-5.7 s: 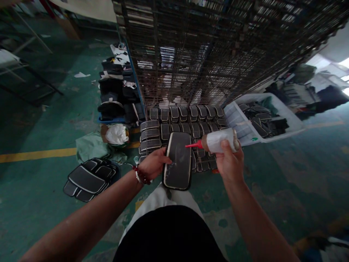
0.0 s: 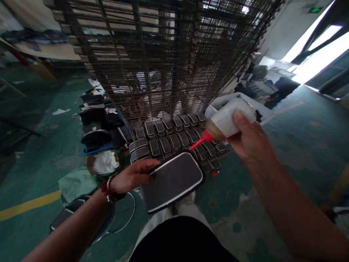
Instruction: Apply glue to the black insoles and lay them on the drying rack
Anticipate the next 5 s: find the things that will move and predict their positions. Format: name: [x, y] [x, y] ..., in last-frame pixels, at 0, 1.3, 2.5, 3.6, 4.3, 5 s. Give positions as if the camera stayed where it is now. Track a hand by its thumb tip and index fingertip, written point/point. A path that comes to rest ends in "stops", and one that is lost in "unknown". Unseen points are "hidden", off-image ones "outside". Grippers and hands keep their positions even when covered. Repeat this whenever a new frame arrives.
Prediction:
glue bottle with red nozzle: [226, 122] [219, 127] [211, 141] [203, 161] [203, 160] [200, 158]
black insole with white edge: [172, 181] [160, 171] [161, 169] [155, 164] [158, 158] [156, 158]
left hand: [154, 182]/[164, 174] [143, 171]/[154, 161] [152, 170]/[156, 158] [147, 161]/[149, 152] [150, 163]/[149, 153] [149, 163]/[145, 155]
right hand: [236, 110]/[232, 114] [225, 117]/[224, 118] [219, 135]/[215, 136] [209, 158]/[206, 150] [208, 161]/[211, 150] [204, 157]/[207, 147]

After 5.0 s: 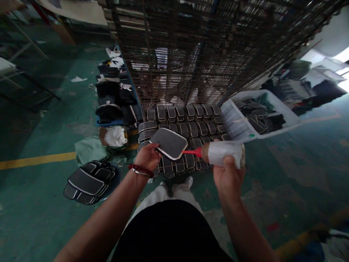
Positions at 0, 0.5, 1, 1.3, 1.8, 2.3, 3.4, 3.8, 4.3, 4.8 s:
glue bottle with red nozzle: [220, 154] [301, 150] [199, 165] [200, 161] [217, 157] [270, 142] [265, 144] [252, 147] [234, 155] [226, 164]
black insole with white edge: [168, 143] [159, 140] [182, 140] [181, 141] [186, 151] [182, 154] [186, 158] [185, 156] [180, 157] [175, 157]
left hand: [161, 146]/[158, 137] [161, 147]/[157, 145] [187, 148]/[187, 150] [186, 158]/[184, 153] [167, 155]/[171, 148] [166, 164]/[170, 156] [170, 168]/[174, 159] [171, 167]/[175, 157] [170, 165]/[175, 153] [168, 160]/[176, 151]
right hand: [226, 154]/[229, 144] [329, 153]/[299, 140] [207, 160]/[200, 157] [210, 155]/[205, 153] [224, 145]/[215, 143] [287, 135]/[281, 131] [283, 138]/[272, 138] [268, 142]/[258, 142] [243, 151]/[240, 149] [235, 164]/[234, 153]

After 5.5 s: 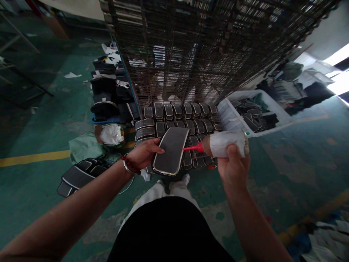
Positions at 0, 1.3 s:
glue bottle with red nozzle: [223, 145] [212, 140]
black insole with white edge: [171, 151] [178, 148]
left hand: [165, 153]/[170, 145] [173, 158]/[174, 148]
right hand: [230, 145]/[230, 135] [217, 135]/[217, 134]

